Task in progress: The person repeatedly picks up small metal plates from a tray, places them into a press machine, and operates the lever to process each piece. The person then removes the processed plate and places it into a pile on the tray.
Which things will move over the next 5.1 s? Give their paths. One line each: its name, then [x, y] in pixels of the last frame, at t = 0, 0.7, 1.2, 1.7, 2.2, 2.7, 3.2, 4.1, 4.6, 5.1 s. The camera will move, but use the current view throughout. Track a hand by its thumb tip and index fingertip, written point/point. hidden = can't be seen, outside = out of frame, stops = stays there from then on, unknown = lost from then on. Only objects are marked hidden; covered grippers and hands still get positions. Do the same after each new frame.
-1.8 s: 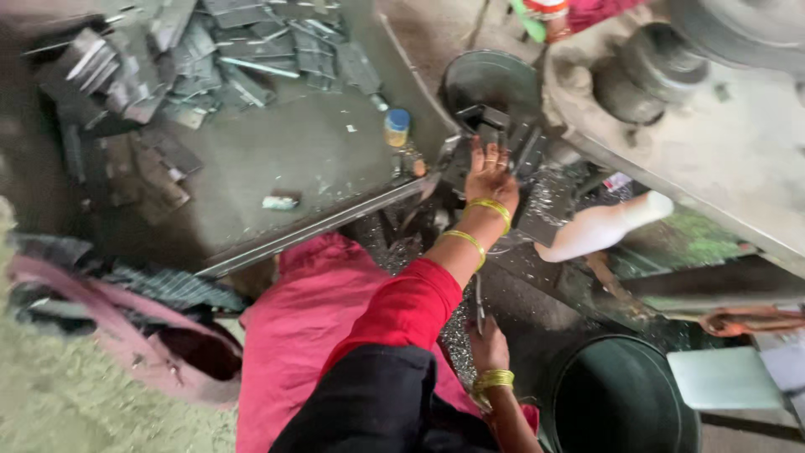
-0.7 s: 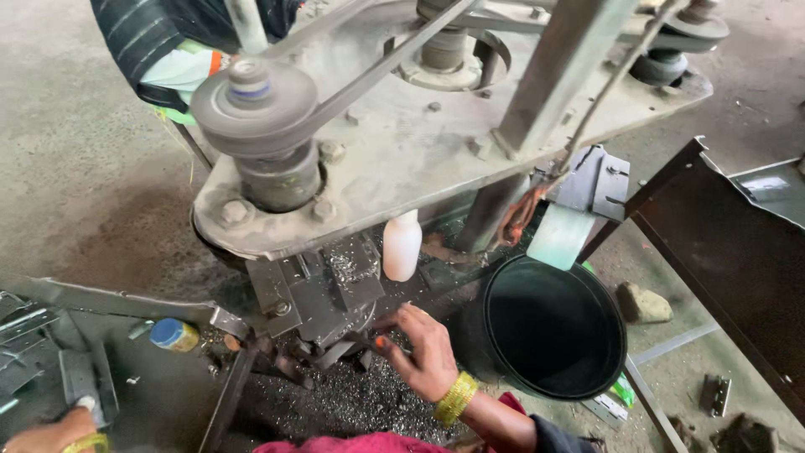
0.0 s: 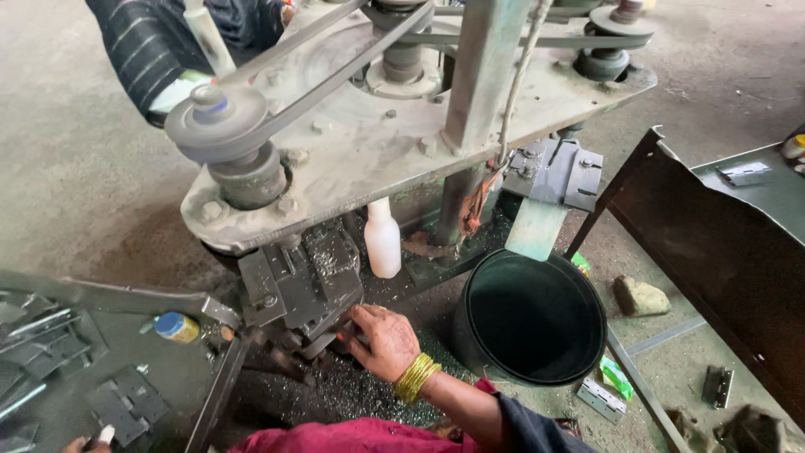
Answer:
bent metal lever handle: [324, 340] [333, 338] [309, 343] [310, 338] [335, 338] [351, 329] [378, 346] [376, 351] [377, 347] [390, 349]
steel hinge plate: [127, 405] [175, 366] [161, 381] [164, 402] [240, 326] [284, 290] [272, 267] [265, 252] [262, 236] [274, 245]
left hand: [162, 388]/[127, 399] [152, 399]/[134, 404] [176, 403]/[127, 396] [149, 434]/[117, 437] [256, 346]/[257, 335] [323, 311]/[294, 291] [302, 300]/[296, 278] [298, 281]/[290, 264] [293, 263]/[281, 248] [299, 270]/[291, 257]
right hand: [344, 339]/[349, 317] [347, 326]/[348, 314] [329, 345]/[335, 328] [331, 344]/[337, 327] [345, 336]/[348, 327] [345, 344]/[351, 315] [377, 359]/[387, 350] [384, 365]/[393, 352] [387, 372]/[399, 363] [395, 367]/[408, 359]

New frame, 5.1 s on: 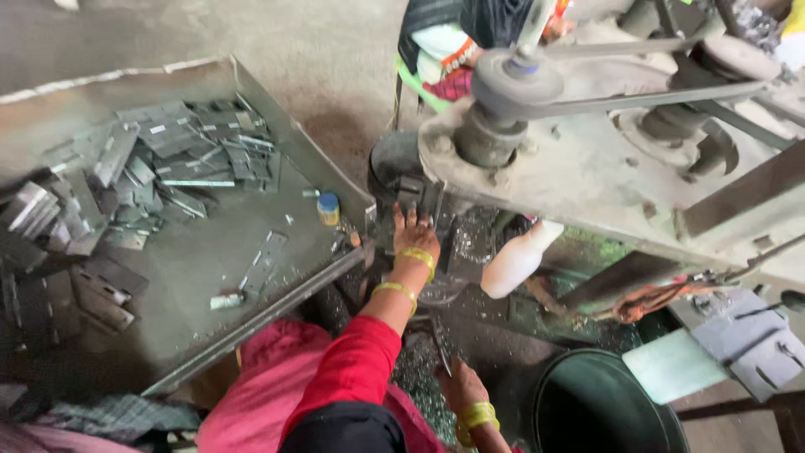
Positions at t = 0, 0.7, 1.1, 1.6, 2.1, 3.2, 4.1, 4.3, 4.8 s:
bent metal lever handle: [440, 349] [442, 335] [442, 324] [432, 334] [435, 340] [454, 329] [454, 329] hidden hidden
steel hinge plate: [429, 204] [422, 279] [432, 240] [424, 223] [429, 219] hidden hidden hidden hidden
steel hinge plate: [263, 262] [263, 262] [263, 262] [263, 262] [263, 262] [258, 235] [381, 281] [395, 289] [399, 299]
left hand: [428, 235]/[426, 221] [416, 292]/[420, 286] [428, 248]/[424, 233] [416, 246]/[420, 231] [419, 245]/[421, 220] [263, 246]/[261, 250] [390, 281]/[387, 274] [404, 279]/[401, 270] [414, 282]/[411, 276]
right hand: [436, 366]/[449, 368] [457, 337]/[461, 324] [433, 328]/[451, 309] [427, 353]/[440, 356] [431, 354]/[444, 357] [458, 328]/[466, 318] [390, 302]/[392, 288] [415, 292]/[416, 275] [412, 309]/[408, 288]

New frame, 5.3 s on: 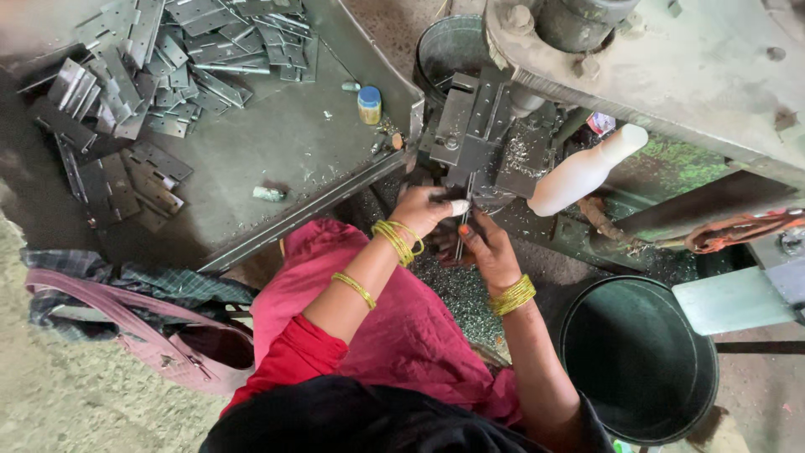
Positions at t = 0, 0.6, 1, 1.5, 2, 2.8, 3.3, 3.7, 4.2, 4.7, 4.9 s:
bent metal lever handle: hidden [492, 269] [482, 250] [472, 271] [476, 263] [473, 263] [486, 261] [484, 255] [476, 275] [471, 268] [470, 263]
steel hinge plate: [463, 219] [471, 192] [474, 158] [472, 158] [479, 141] [479, 117] [492, 133] [472, 173] [484, 160] [479, 148] [473, 135]
left hand: [460, 210]/[461, 206] [459, 180]/[453, 178] [466, 194]/[461, 178] [466, 181]/[463, 166] [468, 169]/[467, 152] [471, 153]/[478, 129] [500, 160]/[499, 147] [473, 192]/[467, 167] [466, 186]/[469, 160] [460, 184]/[468, 158] [458, 168]/[462, 146]
right hand: [462, 233]/[460, 211] [492, 237]/[516, 205] [483, 273]/[494, 260] [472, 286]/[485, 287] [468, 292]/[481, 292] [477, 281]/[490, 270] [510, 249]/[519, 239] [497, 262]/[500, 249] [466, 290]/[480, 294] stops

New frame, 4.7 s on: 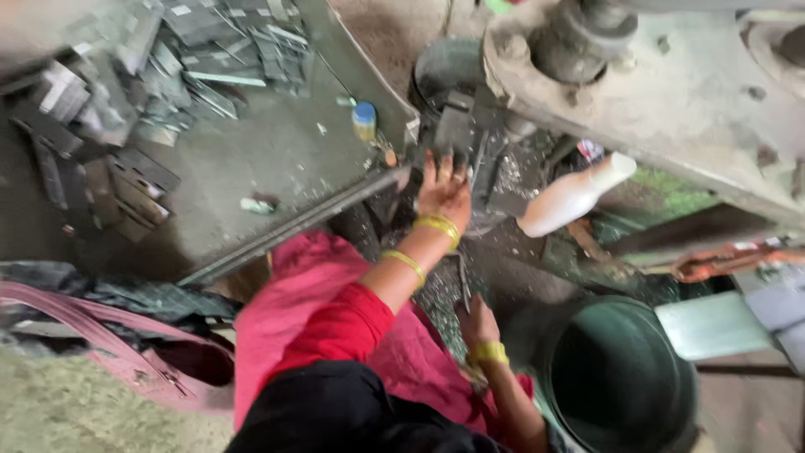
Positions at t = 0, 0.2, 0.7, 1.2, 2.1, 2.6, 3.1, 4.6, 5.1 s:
bent metal lever handle: [464, 282] [464, 276] [453, 304] [474, 275] [455, 258] [473, 271] [470, 266] [474, 284] [480, 273]
steel hinge plate: [478, 164] [473, 150] [462, 135] hidden hidden hidden hidden hidden hidden
steel hinge plate: [136, 199] [136, 199] [136, 199] [136, 199] [160, 209] [450, 182] [462, 168] [493, 131] [484, 185]
steel hinge plate: [145, 172] [145, 172] [145, 172] [145, 172] [150, 186] [174, 176] stops
left hand: [457, 198]/[466, 171] [455, 181]/[460, 159] [457, 151]/[447, 126] [358, 178]/[361, 170] [197, 218]/[192, 207] [443, 197]/[449, 173] [459, 192]/[462, 170] [475, 159]/[471, 158] [490, 203]/[494, 195]
right hand: [454, 300]/[469, 300] [458, 302]/[471, 304] [452, 310]/[461, 308] [478, 303]/[492, 291] [477, 272]/[483, 268] [473, 282]/[489, 266] [463, 288]/[477, 286] [464, 305]/[476, 304] [496, 269]/[502, 260]

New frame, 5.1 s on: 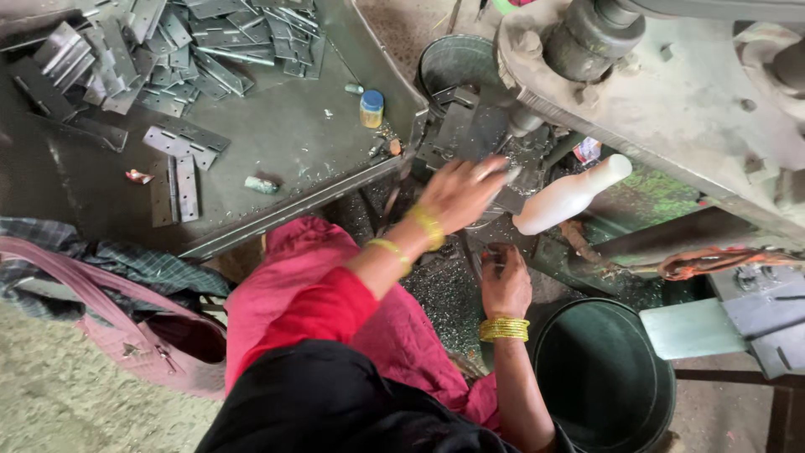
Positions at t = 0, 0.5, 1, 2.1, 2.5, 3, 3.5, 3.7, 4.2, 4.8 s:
bent metal lever handle: [473, 262] [470, 263] [463, 277] [459, 277] [452, 293] [464, 276] [466, 266] [467, 273] [467, 264] [458, 279]
steel hinge plate: [484, 172] [465, 183] [472, 167] [482, 139] [460, 130] hidden hidden hidden hidden hidden
steel hinge plate: [174, 190] [174, 190] [174, 190] [174, 190] [174, 190] [160, 195] [376, 188] [467, 176] [472, 163] [470, 155]
left hand: [486, 194]/[490, 187] [455, 208]/[455, 199] [462, 189]/[462, 171] [469, 166]/[468, 139] [491, 165]/[488, 136] [186, 186]/[179, 185] [382, 159]/[371, 160] [483, 185]/[472, 181] [465, 181]/[463, 170] [463, 184]/[463, 160]
right hand: [488, 258]/[494, 250] [462, 275]/[481, 262] [456, 295]/[470, 296] [453, 292]/[467, 297] [443, 297]/[454, 294] [456, 294]/[470, 302] [459, 286]/[471, 286] [461, 286]/[471, 285] [457, 279]/[475, 278] [454, 295]/[469, 295]

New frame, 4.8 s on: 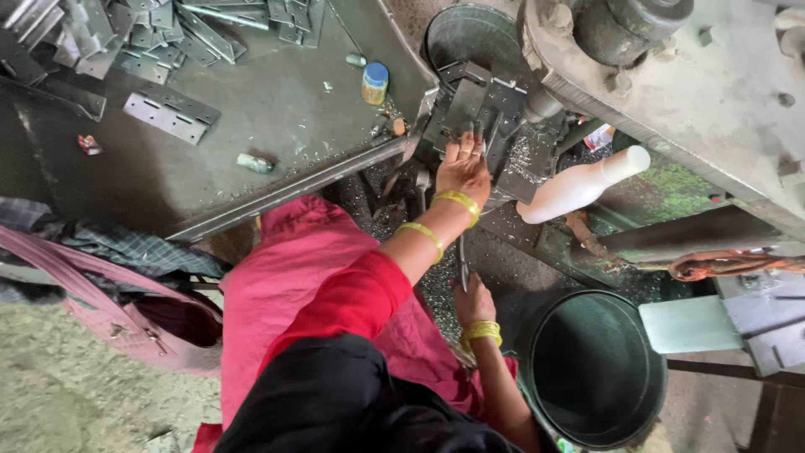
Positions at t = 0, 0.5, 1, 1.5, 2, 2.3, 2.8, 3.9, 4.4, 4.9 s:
bent metal lever handle: [463, 262] [467, 262] [472, 253] [481, 262] [484, 250] [477, 245] [470, 252] [475, 256] [462, 263] [465, 265]
steel hinge plate: [488, 136] [493, 138] [504, 109] [482, 164] [502, 157] [497, 139] [494, 130] [498, 134] [496, 124] [504, 126]
left hand: [474, 164]/[475, 138] [477, 161]/[478, 135] [483, 131]/[482, 105] [466, 188]/[469, 173] [488, 165]/[494, 150] [480, 171]/[479, 155] [473, 162]/[475, 138] [479, 159]/[480, 145] [474, 155]/[471, 131] [483, 152]/[481, 119]
right hand: [458, 278]/[473, 278] [461, 279]/[470, 280] [459, 281]/[474, 289] [496, 260]/[503, 250] [479, 259]/[487, 255] [467, 264]/[481, 260] [460, 273]/[474, 276] [459, 275]/[473, 280] stops

